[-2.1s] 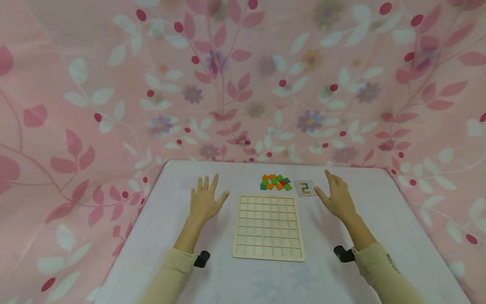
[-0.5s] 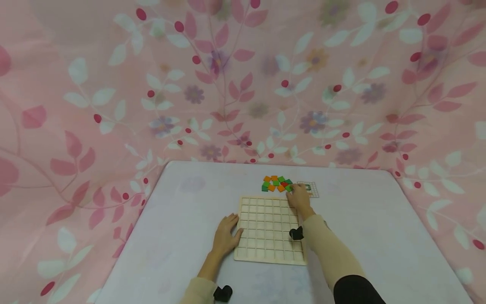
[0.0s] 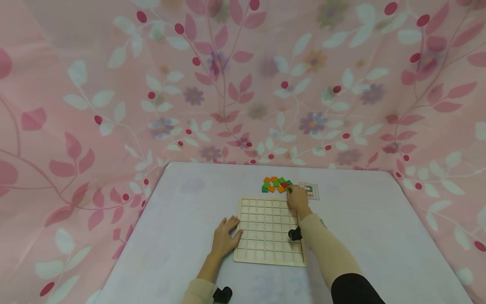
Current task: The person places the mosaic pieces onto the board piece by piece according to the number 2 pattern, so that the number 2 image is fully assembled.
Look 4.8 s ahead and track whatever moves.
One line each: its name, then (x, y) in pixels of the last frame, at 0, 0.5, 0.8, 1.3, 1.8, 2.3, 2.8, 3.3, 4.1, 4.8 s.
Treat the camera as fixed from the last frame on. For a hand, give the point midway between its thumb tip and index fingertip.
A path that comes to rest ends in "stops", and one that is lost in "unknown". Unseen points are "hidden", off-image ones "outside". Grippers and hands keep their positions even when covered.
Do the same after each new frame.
dark green quarter-circle tile: (289, 183) (289, 183) (289, 183) (289, 183) (289, 183) (290, 185) (291, 187) (296, 188) (278, 211) (274, 213)
right hand: (286, 190) (291, 191) (293, 191) (291, 191) (287, 188) (284, 185) (290, 190) (291, 189) (276, 210) (273, 213)

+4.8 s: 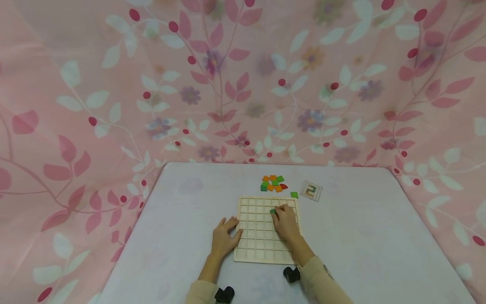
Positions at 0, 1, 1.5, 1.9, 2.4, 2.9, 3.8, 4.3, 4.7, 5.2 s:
right hand: (272, 212) (273, 213) (273, 213) (273, 212) (273, 211) (275, 212) (273, 211) (278, 215) (281, 214) (291, 192)

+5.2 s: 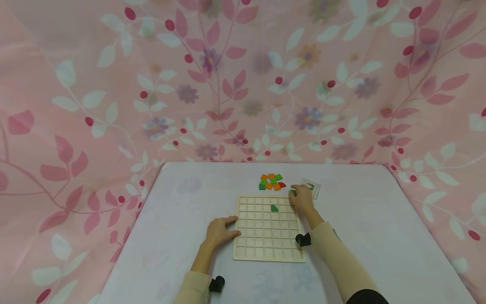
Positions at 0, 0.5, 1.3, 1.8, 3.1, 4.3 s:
light green square tile: (292, 193) (292, 193) (292, 193) (292, 193) (281, 191) (266, 208)
right hand: (290, 190) (268, 187) (261, 190) (273, 187) (279, 193) (264, 210)

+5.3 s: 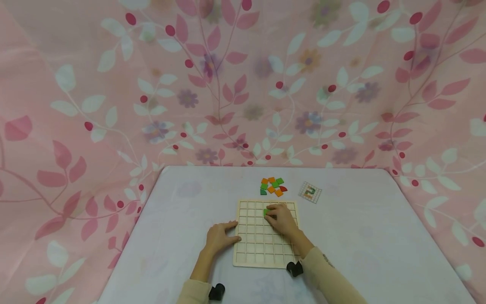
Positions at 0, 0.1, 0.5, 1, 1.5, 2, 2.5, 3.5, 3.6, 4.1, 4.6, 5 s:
light green square tile: (275, 185) (275, 185) (275, 185) (275, 185) hidden hidden hidden (288, 187) (284, 185) (286, 190) (296, 191) (296, 191)
right hand: (264, 216) (264, 216) (272, 205) (276, 187) (274, 189) (273, 188) (273, 190) (285, 187) (281, 187) (283, 191) (278, 197) (275, 197)

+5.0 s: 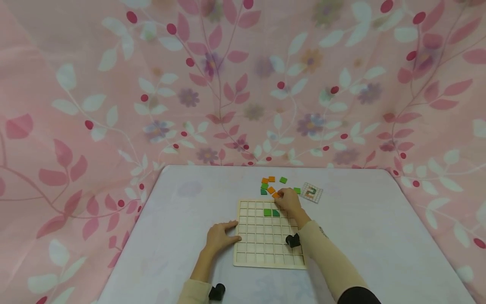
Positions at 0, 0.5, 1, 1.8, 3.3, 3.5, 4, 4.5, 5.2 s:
light green square tile: (297, 191) (297, 191) (297, 191) (297, 191) hidden (297, 192) (297, 194) (278, 212) hidden
orange square tile: (276, 195) (276, 195) (260, 211) stops
right hand: (276, 197) (274, 196) (259, 212) (255, 215) (289, 195) (293, 191) (295, 194) (276, 212) (272, 216)

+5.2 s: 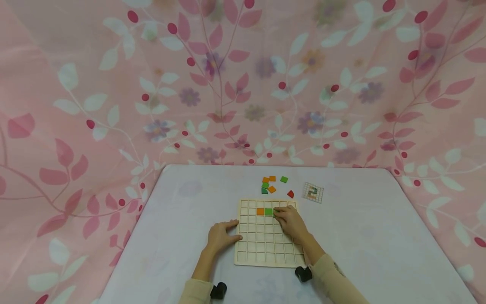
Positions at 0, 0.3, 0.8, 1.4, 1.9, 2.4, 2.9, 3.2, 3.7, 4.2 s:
right hand: (273, 216) (274, 219) (273, 225) (271, 227) (274, 225) (275, 221) (275, 221) (275, 220) (275, 219) (274, 195)

